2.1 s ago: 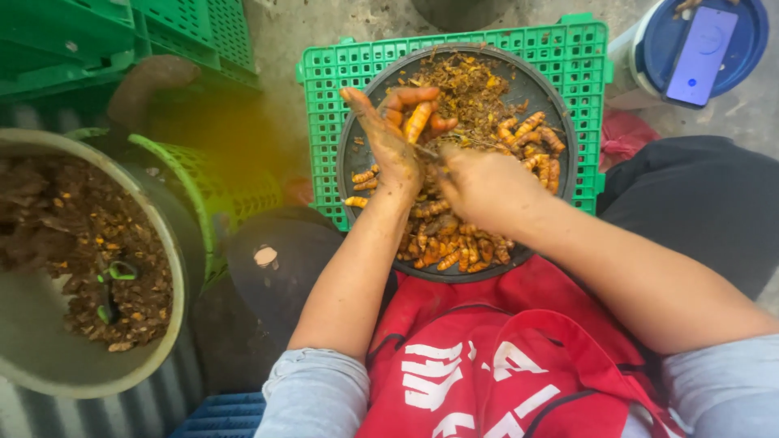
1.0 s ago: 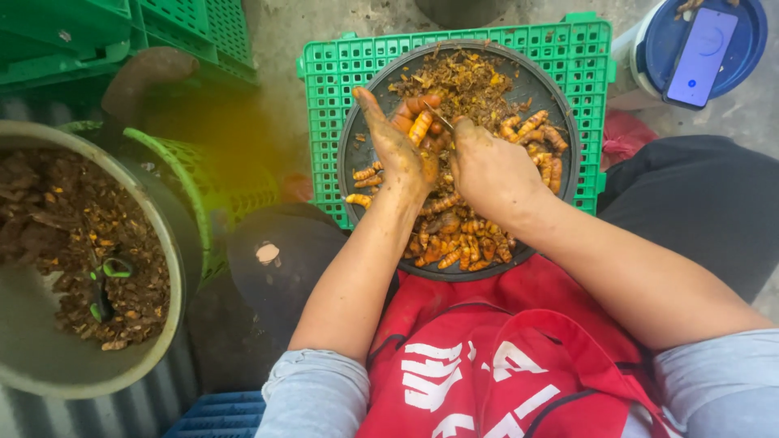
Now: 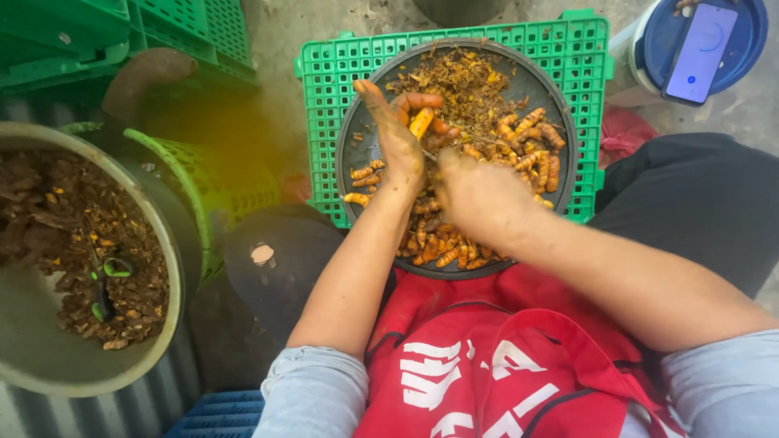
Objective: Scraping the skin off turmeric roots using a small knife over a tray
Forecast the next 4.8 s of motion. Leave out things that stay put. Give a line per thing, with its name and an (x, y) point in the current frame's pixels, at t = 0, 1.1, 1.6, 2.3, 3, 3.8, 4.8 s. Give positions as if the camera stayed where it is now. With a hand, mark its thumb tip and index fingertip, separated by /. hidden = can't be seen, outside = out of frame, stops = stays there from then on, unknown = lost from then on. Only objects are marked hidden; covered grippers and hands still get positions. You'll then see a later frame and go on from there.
small knife: (431, 157) (456, 116) (432, 157) (428, 154) (439, 148) (444, 139) (452, 135)
thick turmeric root: (421, 123) (430, 122) (419, 119) (422, 121) (419, 115) (437, 123) (440, 123)
left hand: (357, 98)/(433, 107) (378, 90)/(453, 100) (373, 88)/(442, 103) (344, 86)/(439, 91) (352, 73)/(441, 75) (366, 65)/(446, 75) (367, 67)/(443, 79)
right hand: (445, 178)/(450, 161) (464, 147)/(477, 144) (439, 181)/(449, 167) (434, 174)/(445, 173) (453, 172)/(466, 161) (442, 150)/(471, 140) (443, 148)/(475, 138)

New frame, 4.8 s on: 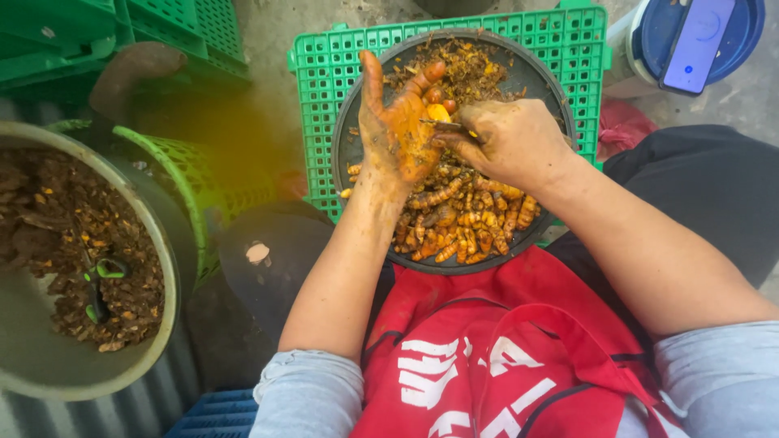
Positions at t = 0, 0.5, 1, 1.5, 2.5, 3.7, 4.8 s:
small knife: (450, 127) (452, 129) (454, 112) (475, 95) (466, 112) (456, 99) (463, 94)
thick turmeric root: (438, 114) (438, 116) (445, 115) (453, 88) (458, 102) (452, 94) (453, 86)
left hand: (362, 56)/(441, 68) (365, 58)/(444, 70) (385, 59)/(444, 65) (447, 92)/(455, 66) (452, 96)/(464, 77) (448, 105)/(451, 76) (448, 101)/(449, 74)
right hand: (441, 140)/(474, 130) (442, 141)/(469, 128) (442, 133)/(479, 120) (463, 116)/(499, 107) (452, 139)/(489, 117) (461, 114)/(460, 51) (470, 110)/(460, 51)

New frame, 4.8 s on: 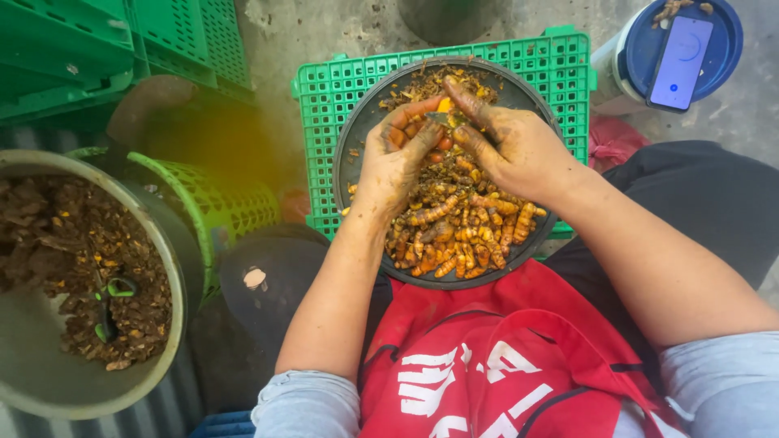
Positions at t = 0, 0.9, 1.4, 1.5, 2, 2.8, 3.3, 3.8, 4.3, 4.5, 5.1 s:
small knife: (453, 119) (482, 122) (485, 117) (482, 122) (483, 119) (467, 122) (454, 120) (461, 123) (481, 120) (461, 121) (452, 112)
thick turmeric root: (444, 112) (438, 127) (436, 125) (436, 127) (440, 124) (442, 116) (433, 121) (438, 128) stops
left hand: (439, 126)/(441, 101) (432, 121)/(436, 106) (428, 119)/(439, 106) (425, 118)/(437, 105) (430, 117)/(439, 106) (438, 123)/(431, 110) (425, 116)/(430, 100) (426, 117)/(432, 104) stops
right hand: (460, 134)/(448, 81) (460, 118)/(440, 89) (464, 110)/(442, 94) (461, 116)/(441, 90) (458, 113)/(443, 94) (455, 120)/(441, 95) (451, 125)/(439, 86) (451, 124)/(437, 87) (458, 113)/(443, 85) (454, 127)/(438, 83) (456, 116)/(444, 103)

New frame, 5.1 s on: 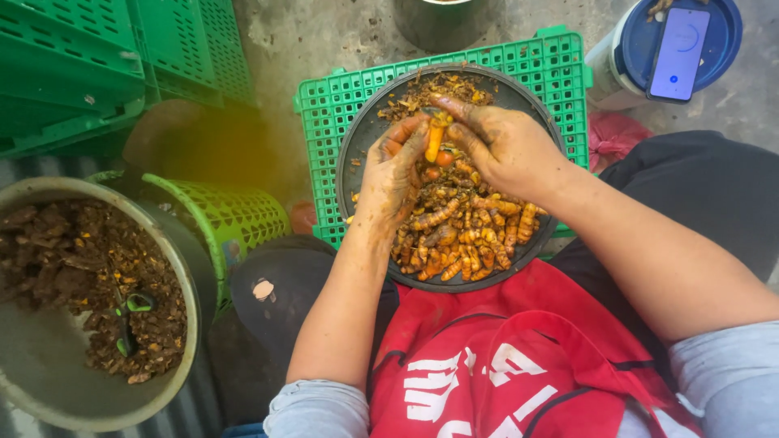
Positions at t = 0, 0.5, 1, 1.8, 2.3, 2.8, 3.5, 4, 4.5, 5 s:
small knife: (443, 117) (446, 115) (454, 117) (485, 141) (461, 124) (492, 167) (501, 165) (489, 157) (477, 150) (485, 149)
thick turmeric root: (436, 137) (434, 136) (436, 126) (429, 123) (430, 134) (435, 139) hidden hidden hidden hidden
left hand: (424, 128)/(429, 119) (427, 127)/(428, 115) (428, 128)/(424, 115) (417, 119)/(422, 110) (416, 124)/(428, 113) (425, 128)/(435, 125) (424, 141)/(424, 138) (450, 129)/(436, 117) (463, 186)/(458, 129) (432, 156)/(438, 125)
right hand: (447, 121)/(436, 109) (449, 118)/(439, 104) (451, 122)/(436, 113) (465, 115)/(452, 125) (459, 133)/(441, 93) (454, 123)/(435, 144) (486, 170)/(502, 162) (494, 171)/(507, 160) (496, 165)/(494, 146) (512, 169)/(509, 133)

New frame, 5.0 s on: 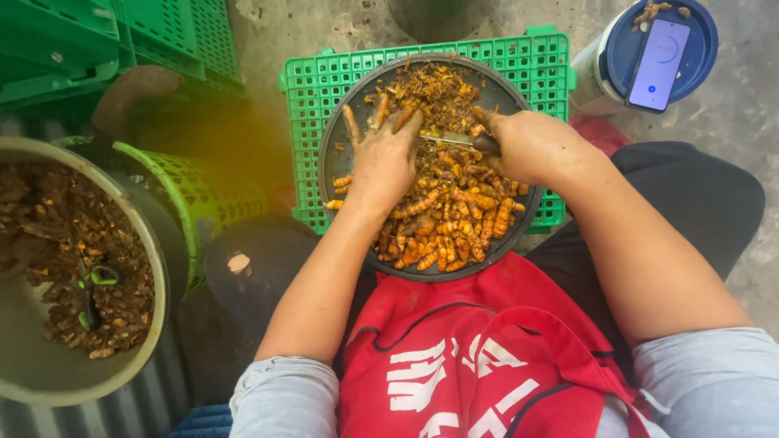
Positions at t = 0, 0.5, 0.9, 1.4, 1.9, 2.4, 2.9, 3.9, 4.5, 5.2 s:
small knife: (467, 141) (478, 153) (517, 123) (501, 127) (511, 85) (456, 95) (474, 102) (462, 115) (461, 107) (436, 107)
small turmeric root: hidden hidden hidden hidden hidden hidden hidden hidden (391, 140) (438, 124)
left hand: (414, 144)/(423, 113) (436, 160)/(456, 132) (388, 158)/(396, 117) (403, 162)/(380, 157) (419, 117)/(375, 62) (438, 126)/(423, 87) (336, 165)/(339, 160) (357, 182)/(362, 177) (388, 136)/(388, 111) (435, 116)/(431, 96)
right hand: (491, 163)/(491, 128) (485, 168)/(484, 134) (525, 142)/(536, 128) (520, 143)/(527, 134) (523, 112)/(534, 110) (487, 129)/(470, 93) (494, 128)/(493, 105) (485, 139)/(486, 121) (487, 131)/(481, 118) (433, 145)/(461, 107)

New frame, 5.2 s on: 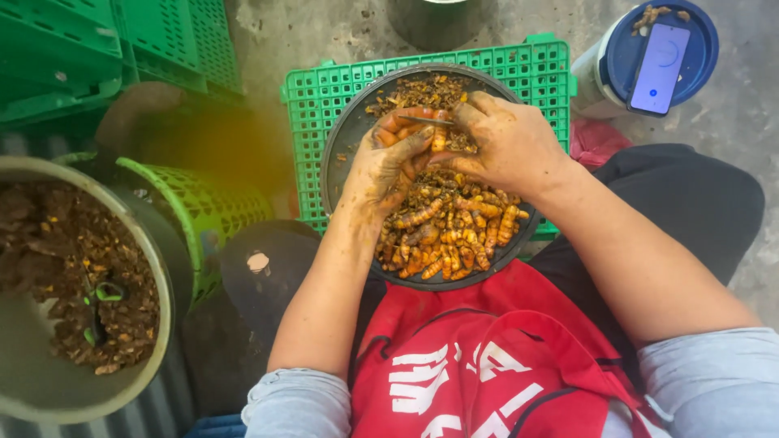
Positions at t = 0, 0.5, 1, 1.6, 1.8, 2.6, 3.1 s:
small knife: (436, 120) (435, 109) (434, 139) (445, 110) (440, 132) (441, 137) (431, 126)
small turmeric root: (438, 137) (437, 129) (438, 125) (441, 130) (439, 124) (425, 116) (433, 112)
left hand: (436, 130)/(431, 110) (427, 119)/(423, 100) (432, 121)/(429, 102) (434, 123)/(434, 109) (434, 126)/(437, 104) (421, 109)/(426, 97) (423, 122)/(423, 103)
right hand: (434, 158)/(461, 120) (428, 150)/(460, 116) (433, 149)/(461, 142) (432, 149)/(467, 120) (433, 148)/(464, 134) (439, 144)/(452, 134) (442, 140)/(438, 81)

